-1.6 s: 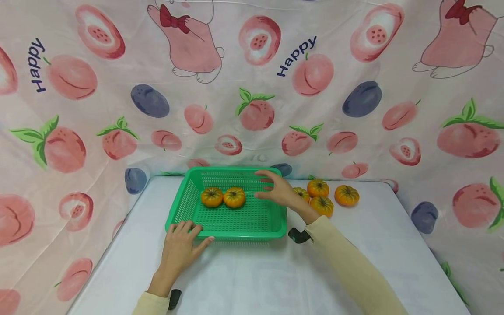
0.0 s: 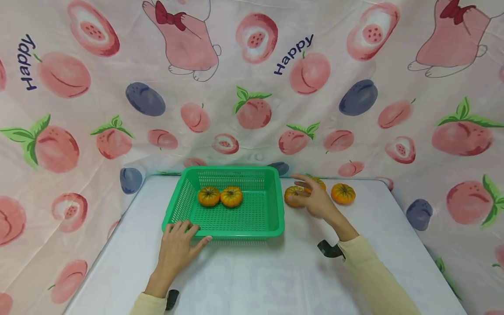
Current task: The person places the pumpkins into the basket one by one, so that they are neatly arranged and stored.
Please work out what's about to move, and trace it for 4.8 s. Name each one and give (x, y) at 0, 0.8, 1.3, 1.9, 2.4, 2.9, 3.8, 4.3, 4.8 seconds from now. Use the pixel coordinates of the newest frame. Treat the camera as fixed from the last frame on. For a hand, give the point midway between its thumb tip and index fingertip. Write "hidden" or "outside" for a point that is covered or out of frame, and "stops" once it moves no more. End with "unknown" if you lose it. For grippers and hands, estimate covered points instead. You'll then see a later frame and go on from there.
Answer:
right hand: (292, 186) (310, 189) (321, 191) (325, 197) (325, 200) (323, 203) (320, 201) stops

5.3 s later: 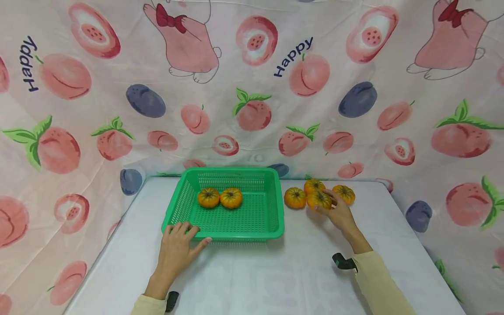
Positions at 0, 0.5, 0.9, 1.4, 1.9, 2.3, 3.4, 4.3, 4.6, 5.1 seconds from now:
small orange pumpkin: (319, 200) (317, 199) (314, 199) (307, 199) (300, 198) (293, 197) (274, 192) (263, 186) (260, 184) (258, 182)
right hand: (321, 197) (319, 197) (314, 197) (308, 196) (301, 195) (294, 194) (275, 189) (262, 182) (259, 179) (256, 179)

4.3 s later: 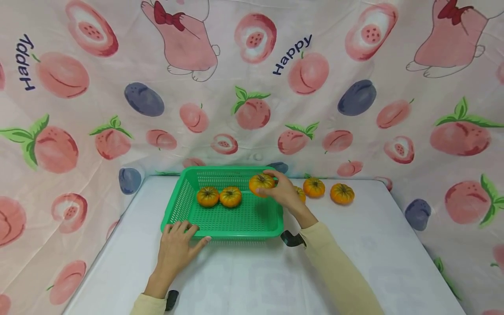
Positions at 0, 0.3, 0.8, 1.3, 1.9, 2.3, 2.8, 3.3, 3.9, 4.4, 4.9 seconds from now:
small orange pumpkin: (262, 185) (260, 183) (257, 181) (253, 183) (250, 186) (250, 189) (251, 191) (251, 195) stops
right hand: (261, 180) (259, 178) (255, 178) (252, 178) (250, 181) (250, 184) (252, 186) (252, 190) (250, 188) (248, 178) (244, 173)

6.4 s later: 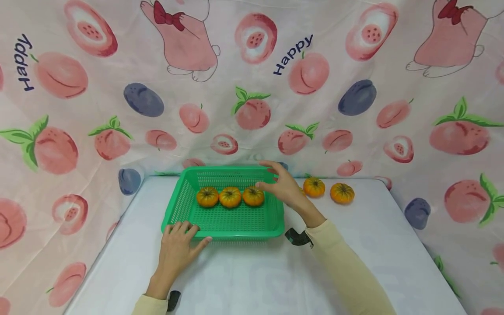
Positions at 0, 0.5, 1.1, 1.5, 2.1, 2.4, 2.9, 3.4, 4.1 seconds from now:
right hand: (259, 174) (269, 176) (286, 179) (296, 182) (310, 188) (316, 189) (324, 191) (331, 192) (339, 194)

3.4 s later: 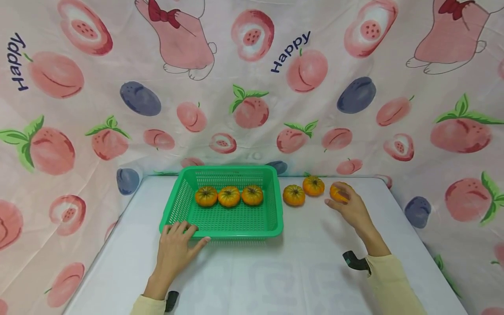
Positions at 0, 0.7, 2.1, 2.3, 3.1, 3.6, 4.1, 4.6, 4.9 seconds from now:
right hand: (330, 191) (338, 193) (349, 194) (350, 195) (348, 193) (347, 193) stops

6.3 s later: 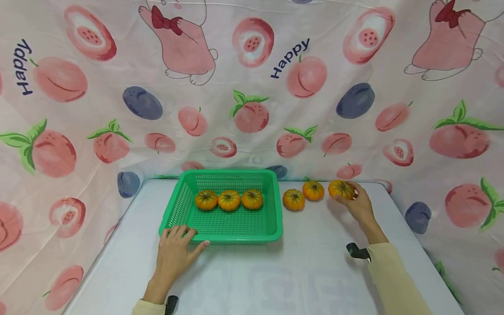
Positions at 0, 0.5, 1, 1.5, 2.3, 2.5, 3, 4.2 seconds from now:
small orange pumpkin: (341, 190) (337, 190) (331, 190) (322, 190) (306, 192) (302, 193) (294, 196) (274, 198)
right hand: (343, 188) (338, 188) (333, 188) (324, 187) (308, 190) (303, 191) (295, 195) (275, 197)

